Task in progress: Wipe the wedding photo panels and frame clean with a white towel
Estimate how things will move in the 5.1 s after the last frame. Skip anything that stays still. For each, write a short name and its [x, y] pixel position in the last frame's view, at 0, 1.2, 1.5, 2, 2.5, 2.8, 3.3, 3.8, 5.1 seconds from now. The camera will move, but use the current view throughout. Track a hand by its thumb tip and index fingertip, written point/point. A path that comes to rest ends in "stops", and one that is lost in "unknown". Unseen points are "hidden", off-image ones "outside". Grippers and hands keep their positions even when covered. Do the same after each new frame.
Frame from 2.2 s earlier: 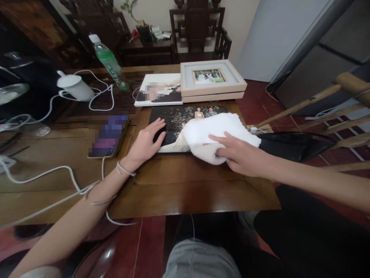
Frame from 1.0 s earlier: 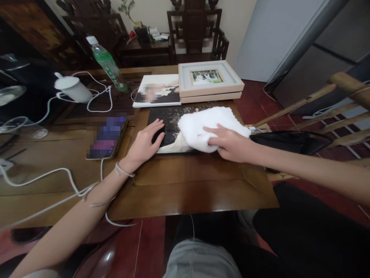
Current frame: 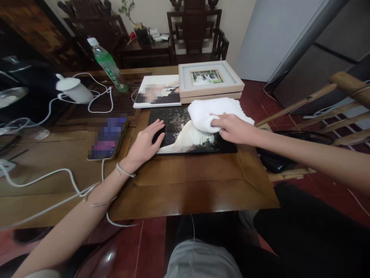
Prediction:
white folded towel: [219, 114] [221, 113] [227, 148] [208, 116] [206, 145] [210, 127] [177, 124] [199, 131] [229, 117]
left hand: [165, 134]/[168, 126] [166, 134]/[168, 126] [166, 134]/[168, 126] [165, 133]/[167, 126] [166, 134]/[168, 126] [166, 134]/[168, 126] [145, 122]/[150, 108] [164, 131]/[165, 122] [165, 134]/[167, 124]
right hand: [224, 129]/[213, 134] [224, 130]/[212, 131] [235, 174]/[217, 177] [212, 132]/[200, 134] [212, 170]/[193, 171] [217, 144]/[202, 145] [181, 143]/[165, 147] [214, 147]/[199, 154] [231, 134]/[218, 135]

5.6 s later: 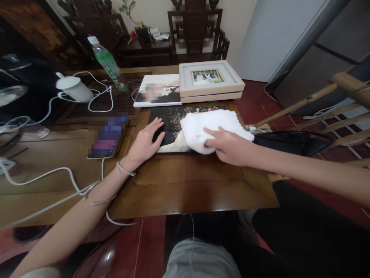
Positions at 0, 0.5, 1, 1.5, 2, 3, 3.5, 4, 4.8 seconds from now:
white folded towel: [214, 129] [203, 129] [219, 114] [197, 136] [221, 114] [225, 126] [166, 114] [219, 105] [214, 113]
left hand: [166, 133]/[167, 124] [166, 133]/[166, 124] [166, 133]/[166, 124] [165, 133]/[167, 124] [167, 133]/[167, 124] [167, 132]/[167, 122] [166, 132]/[169, 127] [167, 133]/[169, 123] [161, 126]/[162, 119]
right hand: [220, 147]/[205, 150] [206, 151]/[187, 151] [224, 130]/[211, 133] [203, 159]/[184, 161] [223, 130]/[211, 131] [227, 144]/[213, 146] [162, 119]/[151, 119] [222, 120]/[213, 123] [215, 129]/[201, 128]

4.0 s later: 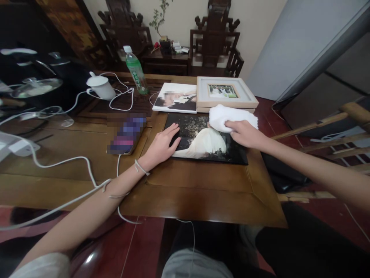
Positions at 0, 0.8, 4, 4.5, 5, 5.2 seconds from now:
white folded towel: [232, 119] [228, 126] [239, 139] [236, 138] stops
left hand: [180, 138]/[182, 129] [177, 131]/[178, 125] unknown
right hand: [234, 133]/[225, 135] [227, 141]/[213, 138] [246, 157]/[228, 158] [240, 154]/[220, 153] [236, 153]/[217, 150] [235, 153]/[216, 150]

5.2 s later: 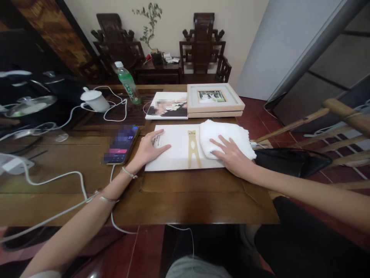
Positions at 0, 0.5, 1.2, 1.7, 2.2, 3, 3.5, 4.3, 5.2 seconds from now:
white folded towel: [225, 140] [224, 135] [227, 150] [221, 132] [223, 142] [233, 159] [220, 126] [218, 131] [199, 132]
left hand: [169, 144]/[163, 131] [173, 147]/[172, 135] [175, 145]/[171, 134] [175, 147]/[173, 136] [175, 145]/[173, 133] stops
right hand: [227, 154]/[209, 152] [230, 151]/[210, 150] [234, 168]/[210, 168] [226, 148]/[207, 147] [228, 156]/[209, 158] [240, 180]/[220, 181] [224, 140]/[209, 137] [215, 147]/[197, 139] [202, 146]/[184, 145]

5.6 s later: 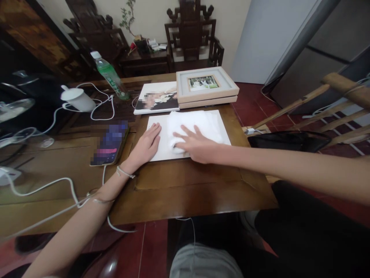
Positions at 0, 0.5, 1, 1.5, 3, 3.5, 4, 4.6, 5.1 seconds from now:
white folded towel: [192, 129] [195, 143] [192, 124] [197, 158] [188, 119] [174, 149] [185, 117] [192, 115] [232, 144]
left hand: [160, 136]/[164, 127] [160, 136]/[164, 127] [160, 137]/[164, 127] [160, 137]/[163, 127] [160, 134]/[163, 124] [144, 124]/[153, 119] [164, 138]/[167, 129] stops
right hand: [195, 148]/[175, 148] [195, 162]/[174, 163] [192, 142]/[172, 139] [197, 182]/[176, 182] [185, 135]/[169, 133] [179, 167]/[166, 178] [181, 128]/[169, 128] [185, 119]/[178, 121] [241, 162]/[221, 165]

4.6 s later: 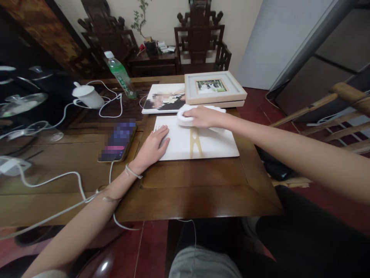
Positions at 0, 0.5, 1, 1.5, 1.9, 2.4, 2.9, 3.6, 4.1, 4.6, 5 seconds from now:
white folded towel: [199, 117] [238, 148] [223, 116] [237, 147] [227, 124] [230, 126] [229, 130] [239, 149] [223, 118] [238, 150] [227, 127]
right hand: [192, 121]/[185, 123] [246, 166]/[226, 169] [230, 128]/[220, 130] [244, 164]/[227, 166] [236, 138]/[224, 141] [236, 143]/[221, 144] [242, 144]/[231, 148] [246, 168]/[228, 169] [234, 130]/[227, 132] [244, 170]/[225, 169] [233, 141]/[220, 144]

